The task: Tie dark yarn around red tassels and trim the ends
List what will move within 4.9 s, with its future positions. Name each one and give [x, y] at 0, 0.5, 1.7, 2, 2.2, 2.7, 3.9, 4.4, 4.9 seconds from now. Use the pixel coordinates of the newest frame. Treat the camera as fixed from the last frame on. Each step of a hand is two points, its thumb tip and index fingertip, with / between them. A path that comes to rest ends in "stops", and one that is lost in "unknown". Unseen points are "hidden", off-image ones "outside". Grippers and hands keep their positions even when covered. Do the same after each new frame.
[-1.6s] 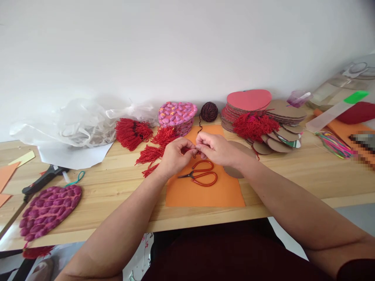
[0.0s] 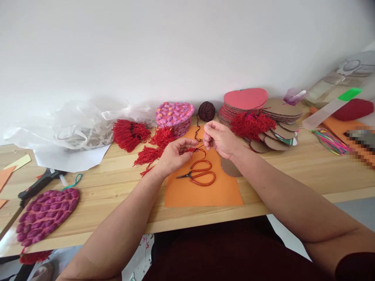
dark yarn strand: [200, 146] [199, 147] [192, 145] [192, 147] [192, 146] [193, 146] [194, 139] [191, 140] [191, 141]
left hand: [194, 155]/[197, 144] [198, 148]/[194, 146] [189, 142]/[186, 146] [188, 142]/[186, 146] [187, 141]/[185, 146] [188, 142]/[187, 145] [187, 137]/[184, 143] [191, 139]/[187, 145] [193, 139]/[188, 143]
right hand: [201, 126]/[207, 131] [199, 128]/[206, 134] [196, 143]/[189, 143] [199, 146]/[200, 151] [201, 145]/[202, 149] [204, 146]/[196, 150] [200, 134]/[200, 132] [192, 143]/[188, 139] [185, 148]/[186, 152]

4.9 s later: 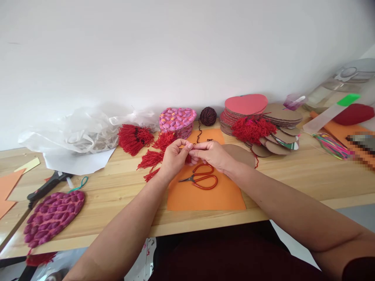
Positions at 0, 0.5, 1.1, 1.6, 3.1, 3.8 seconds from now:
left hand: [195, 143]/[191, 147] [193, 144]/[188, 148] [187, 139]/[185, 144] [192, 143]/[188, 148] [193, 145]/[189, 149] [197, 146]/[191, 152]
right hand: [187, 151]/[188, 156] [187, 152]/[185, 154] [187, 158]/[186, 160] [188, 152]/[188, 148] [193, 158]/[195, 158] [194, 153]/[198, 154]

